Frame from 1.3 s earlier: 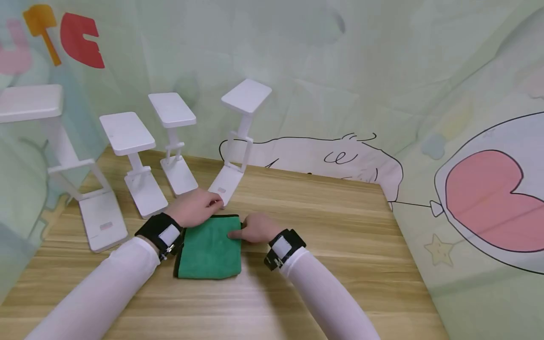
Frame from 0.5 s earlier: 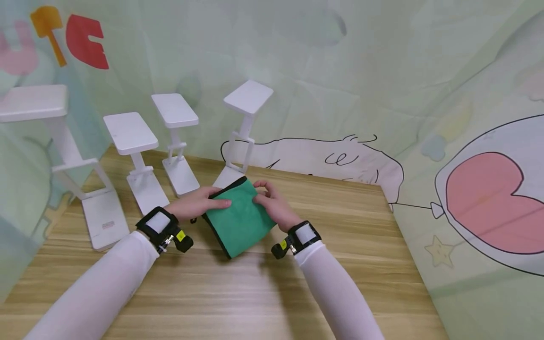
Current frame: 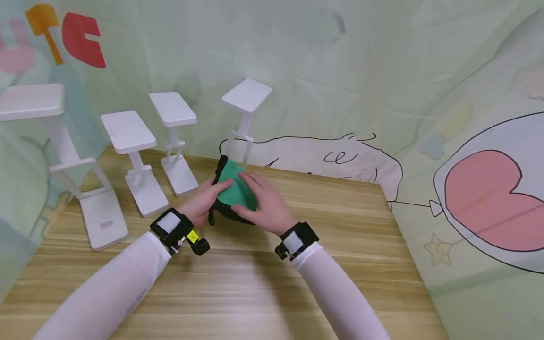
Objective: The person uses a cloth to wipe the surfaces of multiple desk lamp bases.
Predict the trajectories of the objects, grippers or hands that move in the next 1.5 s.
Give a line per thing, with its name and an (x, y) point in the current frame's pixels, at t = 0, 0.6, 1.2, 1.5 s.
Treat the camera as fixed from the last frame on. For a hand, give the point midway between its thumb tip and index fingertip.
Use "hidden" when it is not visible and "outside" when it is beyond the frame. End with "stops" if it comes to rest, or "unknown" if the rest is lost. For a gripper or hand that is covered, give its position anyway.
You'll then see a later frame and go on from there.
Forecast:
green cloth with black trim: (235, 191) (241, 188) (268, 184) (274, 178)
left hand: (239, 178) (238, 177) (235, 132) (238, 132)
right hand: (242, 189) (255, 189) (282, 178) (290, 172)

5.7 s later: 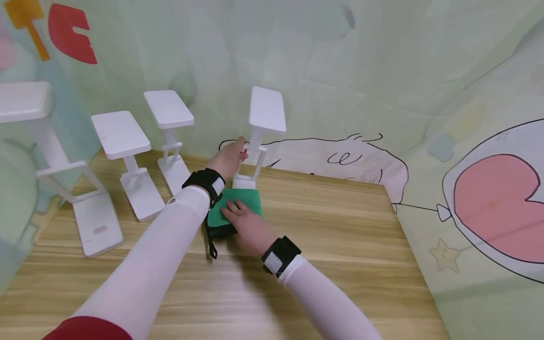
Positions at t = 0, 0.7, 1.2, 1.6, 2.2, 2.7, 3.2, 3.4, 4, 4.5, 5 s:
green cloth with black trim: (234, 211) (250, 198) (243, 223) (235, 206) (248, 194) (249, 214) (235, 215) (234, 207) (244, 193) (249, 210) (234, 216)
right hand: (236, 219) (254, 206) (246, 229) (239, 212) (255, 201) (253, 221) (240, 221) (237, 214) (248, 201) (253, 219) (237, 223)

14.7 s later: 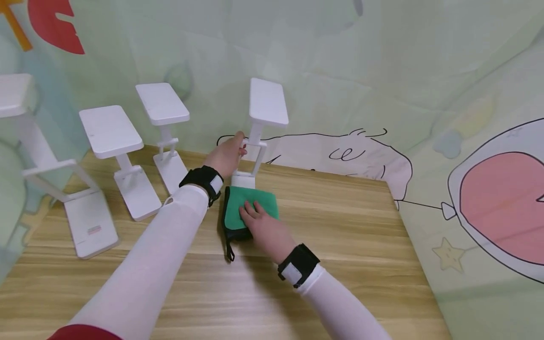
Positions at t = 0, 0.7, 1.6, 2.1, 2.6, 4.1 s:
green cloth with black trim: (250, 211) (235, 199) (243, 217) (235, 197) (249, 195) (250, 209)
right hand: (254, 218) (239, 205) (247, 222) (238, 203) (252, 203) (254, 215)

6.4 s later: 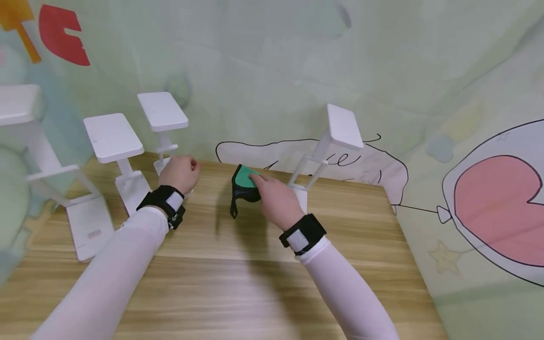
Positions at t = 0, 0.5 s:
left hand: (203, 168) (176, 167)

